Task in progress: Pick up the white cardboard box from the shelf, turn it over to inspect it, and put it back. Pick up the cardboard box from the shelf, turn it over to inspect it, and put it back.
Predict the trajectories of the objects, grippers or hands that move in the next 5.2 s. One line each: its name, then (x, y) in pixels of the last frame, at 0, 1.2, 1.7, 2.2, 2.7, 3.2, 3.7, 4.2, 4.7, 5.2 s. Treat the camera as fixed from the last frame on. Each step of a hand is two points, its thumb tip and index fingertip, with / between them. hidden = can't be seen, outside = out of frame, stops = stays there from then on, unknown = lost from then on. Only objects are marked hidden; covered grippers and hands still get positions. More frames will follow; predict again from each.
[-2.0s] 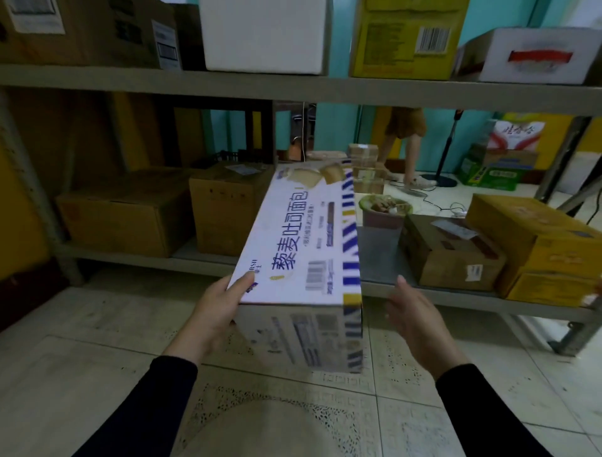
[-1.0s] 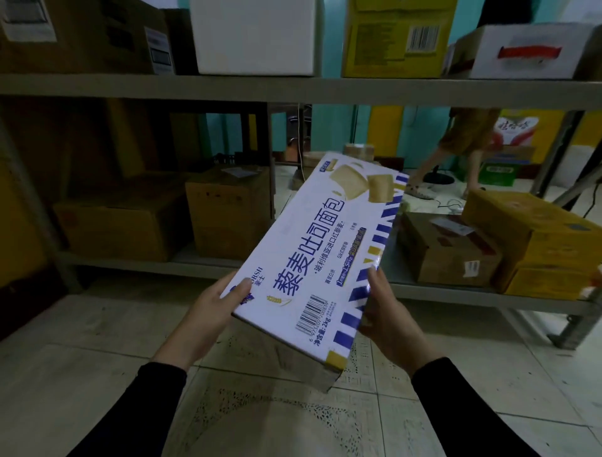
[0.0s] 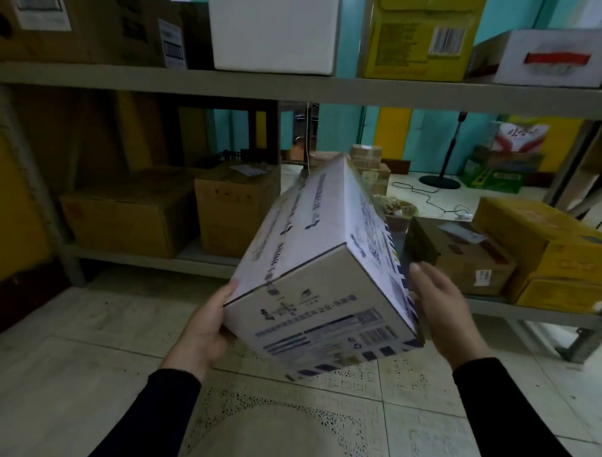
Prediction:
white cardboard box with blue print: (323, 278) (331, 234) (334, 235) (341, 231) stops
brown Midea kettle box: (235, 207) (235, 207) (235, 207) (235, 207) (235, 207) (235, 209) (221, 218) (179, 319) (172, 345) (179, 300)
left hand: (241, 281)/(253, 285) (299, 203)/(299, 207) (306, 211)/(305, 216) (262, 190)/(260, 199) (197, 168)/(187, 179) (198, 170)/(207, 184) (166, 143)/(178, 164) (88, 225)/(133, 244) (87, 260)/(129, 275) (105, 305)/(114, 282)
right hand: (411, 262)/(409, 262) (372, 212)/(360, 221) (371, 225)/(362, 234) (341, 187)/(340, 190) (262, 169)/(275, 187) (251, 180)/(245, 186) (251, 149)/(247, 168) (236, 227)/(204, 249) (225, 258)/(195, 280) (211, 279)/(205, 286)

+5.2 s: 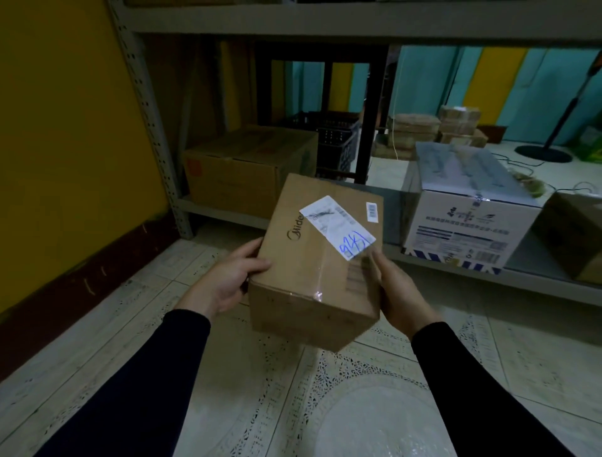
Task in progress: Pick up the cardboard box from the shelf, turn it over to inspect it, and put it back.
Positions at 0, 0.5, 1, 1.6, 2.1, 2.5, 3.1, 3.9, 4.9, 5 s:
brown Midea kettle box: (317, 264) (319, 259) (303, 267) (322, 238) (319, 234) (318, 232) (295, 256) (320, 226) (310, 224) (317, 221)
left hand: (274, 263)/(273, 240) (276, 249)/(269, 240) (255, 226)/(262, 237) (271, 261)/(272, 241) (265, 284)/(260, 242) (277, 256)/(258, 233) (227, 201)/(248, 224) (268, 243)/(270, 228) (230, 234)/(248, 241) (236, 240)/(241, 245)
right hand: (371, 246)/(355, 252) (355, 261)/(354, 248) (369, 252)/(360, 251) (373, 251)/(351, 261) (363, 267)/(355, 253) (362, 267)/(357, 251) (346, 294)/(352, 253) (380, 240)/(358, 244) (384, 250)/(377, 259) (387, 251)/(384, 251)

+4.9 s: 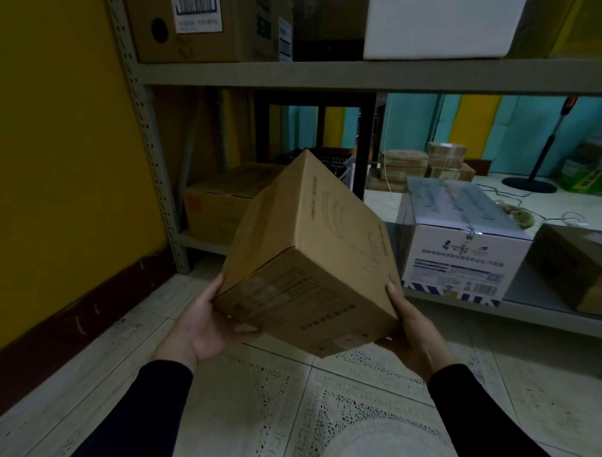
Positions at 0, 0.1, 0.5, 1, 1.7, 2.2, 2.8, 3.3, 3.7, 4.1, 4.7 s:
brown Midea kettle box: (309, 259) (315, 256) (317, 252) (326, 247) (315, 274) (322, 263) (316, 234) (315, 239) (316, 259) (312, 254) (355, 216)
left hand: (230, 272)/(248, 278) (235, 277)/(240, 282) (239, 260)/(262, 262) (230, 263)/(229, 265) (270, 251)/(265, 252) (243, 268)/(247, 284) (255, 255)/(246, 237) (251, 254)/(242, 238) (219, 255)/(208, 271) (235, 253)/(244, 256) (327, 196)/(326, 198)
right hand: (383, 286)/(376, 295) (386, 286)/(382, 286) (373, 281)/(381, 263) (394, 279)/(391, 275) (352, 259)/(355, 270) (411, 273)/(388, 275) (399, 257)/(369, 264) (379, 264)/(368, 266) (398, 277)/(385, 283) (402, 274)/(402, 277) (417, 194)/(400, 204)

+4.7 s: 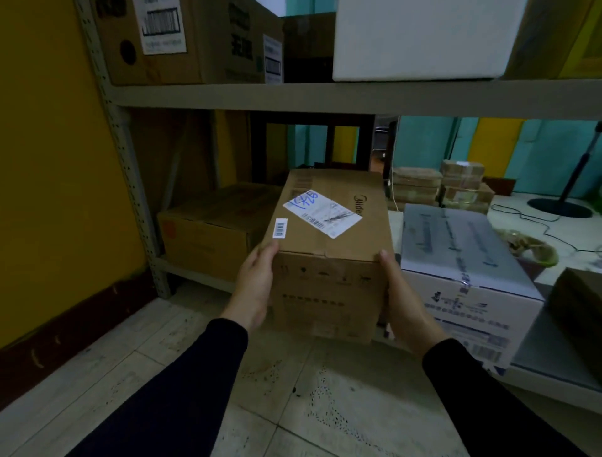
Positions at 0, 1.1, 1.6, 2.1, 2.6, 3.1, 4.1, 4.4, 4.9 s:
brown Midea kettle box: (329, 253) (353, 244) (361, 240) stops
large brown box with green print and red logos: (216, 232) (216, 232) (216, 232) (223, 229) (218, 228) (164, 247) (58, 345) (94, 344) (100, 320)
left hand: (277, 240)/(281, 239) (305, 197)/(314, 212) (204, 199)/(203, 207) (168, 192)/(172, 202) (165, 196)/(175, 206) (56, 185)/(65, 202) outside outside outside
right hand: (379, 244)/(368, 249) (369, 203)/(377, 219) (259, 211)/(276, 210) (249, 218)/(252, 227) (254, 219)/(247, 225) (249, 193)/(227, 211) (152, 289)/(139, 307) (165, 315)/(151, 337) (165, 350)/(168, 346)

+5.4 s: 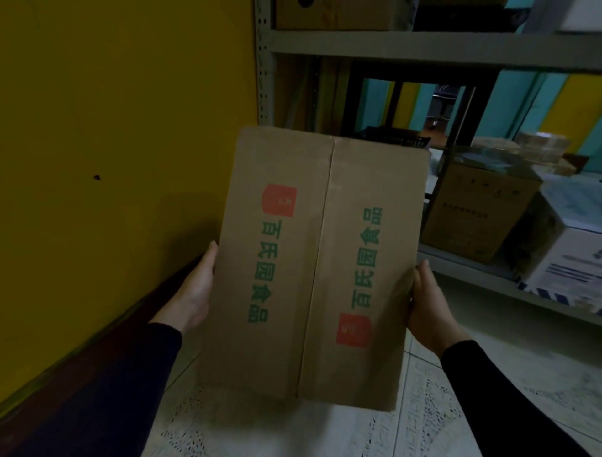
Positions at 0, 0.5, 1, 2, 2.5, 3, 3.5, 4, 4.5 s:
large brown box with green print and red logos: (315, 267) (312, 273) (316, 244) (327, 230) (325, 250) (324, 285) (319, 260) (336, 221) (342, 207)
left hand: (218, 240)/(242, 244) (207, 238)/(236, 242) (206, 211)/(234, 213) (222, 211)/(234, 202) (215, 252)/(228, 202) (232, 258)/(244, 209) (236, 226)/(234, 206) (244, 252)/(241, 222) (243, 241)/(233, 210)
right hand: (421, 256)/(387, 258) (411, 255)/(384, 256) (432, 244)/(401, 256) (442, 226)/(416, 236) (435, 270)/(415, 239) (429, 244)/(408, 266) (413, 275)/(404, 278) (407, 272)/(406, 265) (396, 278)/(403, 264)

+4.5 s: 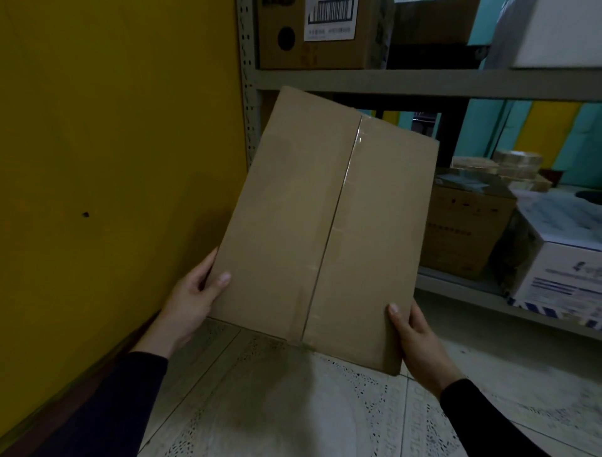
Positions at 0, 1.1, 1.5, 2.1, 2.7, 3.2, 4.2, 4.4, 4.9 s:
large brown box with green print and red logos: (327, 233) (316, 293) (311, 284) (329, 243) (337, 256) (328, 263) (313, 286) (313, 288) (317, 278)
left hand: (231, 272)/(221, 241) (224, 289)/(224, 282) (223, 282)/(220, 280) (310, 272)/(308, 241) (282, 291)/(287, 249) (300, 262)/(306, 241) (219, 266)/(229, 279) (229, 257)/(225, 269) (216, 247)/(237, 267)
right hand: (384, 301)/(391, 287) (405, 285)/(378, 302) (406, 285)/(382, 286) (355, 297)/(373, 266) (373, 279)/(350, 282) (361, 279)/(359, 269) (415, 243)/(401, 255) (396, 231)/(384, 256) (417, 276)/(412, 285)

